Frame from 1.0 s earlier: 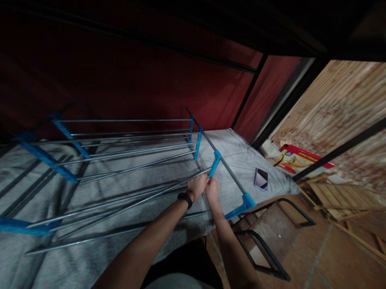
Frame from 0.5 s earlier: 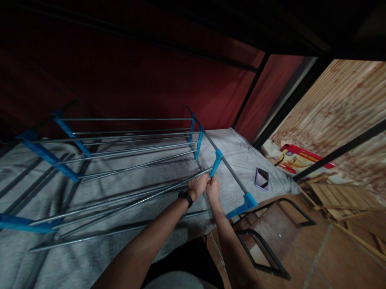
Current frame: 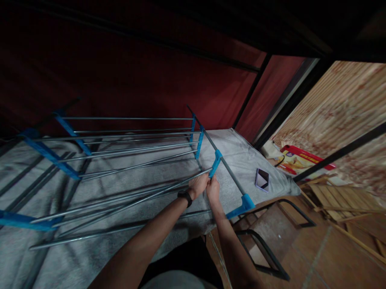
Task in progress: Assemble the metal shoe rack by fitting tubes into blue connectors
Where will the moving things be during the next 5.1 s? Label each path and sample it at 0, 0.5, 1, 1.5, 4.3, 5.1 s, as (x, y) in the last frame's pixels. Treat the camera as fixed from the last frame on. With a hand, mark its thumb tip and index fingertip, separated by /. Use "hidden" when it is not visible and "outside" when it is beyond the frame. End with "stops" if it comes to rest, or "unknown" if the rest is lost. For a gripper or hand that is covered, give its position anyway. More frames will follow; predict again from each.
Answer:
metal shoe rack frame with blue connectors: (138, 163) (139, 164) (140, 165) (139, 163) (133, 174) (133, 172)
silver metal tube: (119, 200) (127, 198) (125, 198) (125, 198) (145, 199) (149, 193)
silver metal tube: (137, 202) (137, 202) (136, 202) (118, 206) hidden hidden
left hand: (209, 180)/(209, 180) (203, 187)/(208, 178) (178, 187)/(187, 178) (179, 186)/(187, 175) (135, 224)/(143, 218) (25, 218)/(26, 210)
right hand: (210, 180)/(207, 177) (208, 179)/(207, 178) (206, 180)/(215, 168) (207, 180)/(214, 168) (12, 228)/(11, 219) (10, 225)/(8, 218)

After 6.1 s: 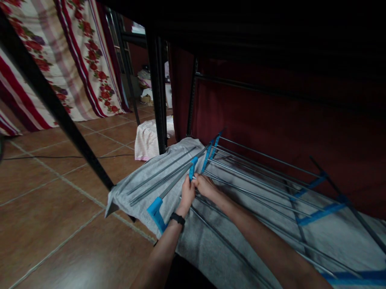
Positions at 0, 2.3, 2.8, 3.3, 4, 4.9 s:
metal shoe rack frame with blue connectors: (249, 190) (271, 197) (265, 196) (260, 200) (272, 196) (272, 196)
silver metal tube: (226, 242) (226, 242) (226, 242) (226, 242) (237, 249) (233, 215)
silver metal tube: (252, 219) (271, 223) (265, 223) (258, 228) (277, 231) (277, 231)
silver metal tube: hidden (241, 202) (242, 202) (248, 209) (251, 210) hidden
left hand: (194, 181)/(194, 181) (193, 171)/(192, 167) (186, 182)/(188, 193) (188, 183)/(189, 192) (193, 217)/(193, 204) (201, 207)/(204, 199)
right hand: (194, 181)/(192, 179) (352, 285)/(357, 265) outside/(317, 274) (317, 288)/(316, 274) (262, 279)/(252, 266) (300, 245)/(292, 237)

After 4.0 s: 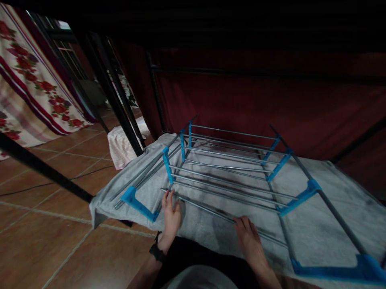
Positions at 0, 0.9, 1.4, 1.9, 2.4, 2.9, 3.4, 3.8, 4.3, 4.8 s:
metal shoe rack frame with blue connectors: (224, 171) (224, 171) (224, 171) (224, 171) (224, 171) (224, 171) (229, 158) (230, 158) (229, 158) (223, 166)
silver metal tube: (218, 214) (206, 187) (208, 183) (207, 181) (206, 177) (208, 174) (209, 172) (212, 172) (213, 169) (224, 171)
silver metal tube: (220, 193) (220, 193) (220, 193) (220, 193) (220, 193) (220, 193) (229, 183) (230, 183) (229, 182) (219, 190)
left hand: (177, 202)/(174, 191) (178, 190)/(179, 183) (180, 187)/(182, 180) unknown
right hand: (239, 229)/(232, 222) (257, 193)/(251, 189) (256, 186)/(251, 182) (256, 185)/(251, 181) (257, 184)/(253, 179) (344, 185)/(333, 179) (315, 181)/(306, 179) (316, 181)/(306, 178) (315, 181)/(306, 178) (297, 175)/(293, 164)

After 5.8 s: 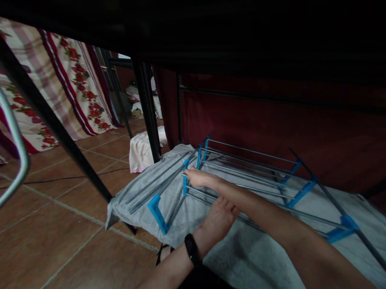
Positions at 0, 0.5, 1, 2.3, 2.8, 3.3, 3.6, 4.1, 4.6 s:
silver metal tube: (244, 212) (244, 212) (236, 206) (239, 207) (240, 210) (242, 213) hidden hidden hidden
left hand: (238, 211)/(245, 203) (186, 160)/(184, 159) (192, 165)/(189, 167) (186, 159)/(188, 166) (188, 159)/(190, 166) unknown
right hand: (190, 178)/(185, 177) (185, 178)/(185, 176) (186, 175)/(184, 172) (189, 171)/(186, 171) (189, 171)/(188, 172) (189, 172)/(189, 171) (179, 174)/(178, 171) (160, 186)/(166, 189) (161, 187)/(166, 189)

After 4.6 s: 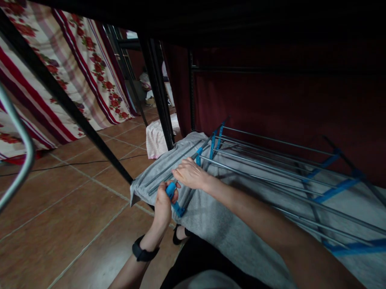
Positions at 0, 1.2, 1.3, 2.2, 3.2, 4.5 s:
left hand: (163, 182)/(178, 189) (169, 171)/(176, 187) (169, 170)/(176, 187) (163, 168)/(176, 187) (161, 178)/(164, 175) (220, 188)/(220, 184)
right hand: (173, 175)/(178, 177) (175, 173)/(178, 175) (175, 173)/(178, 174) (171, 170)/(172, 171) (196, 176)/(190, 170) (271, 200)/(263, 200)

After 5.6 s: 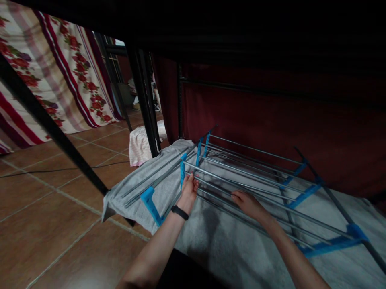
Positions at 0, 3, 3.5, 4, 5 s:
silver metal tube: (247, 193) (240, 187) (239, 188) (243, 187) hidden
silver metal tube: (241, 204) hidden hidden (241, 202) (224, 191)
left hand: (194, 173)/(192, 174) (185, 179)/(186, 174) stops

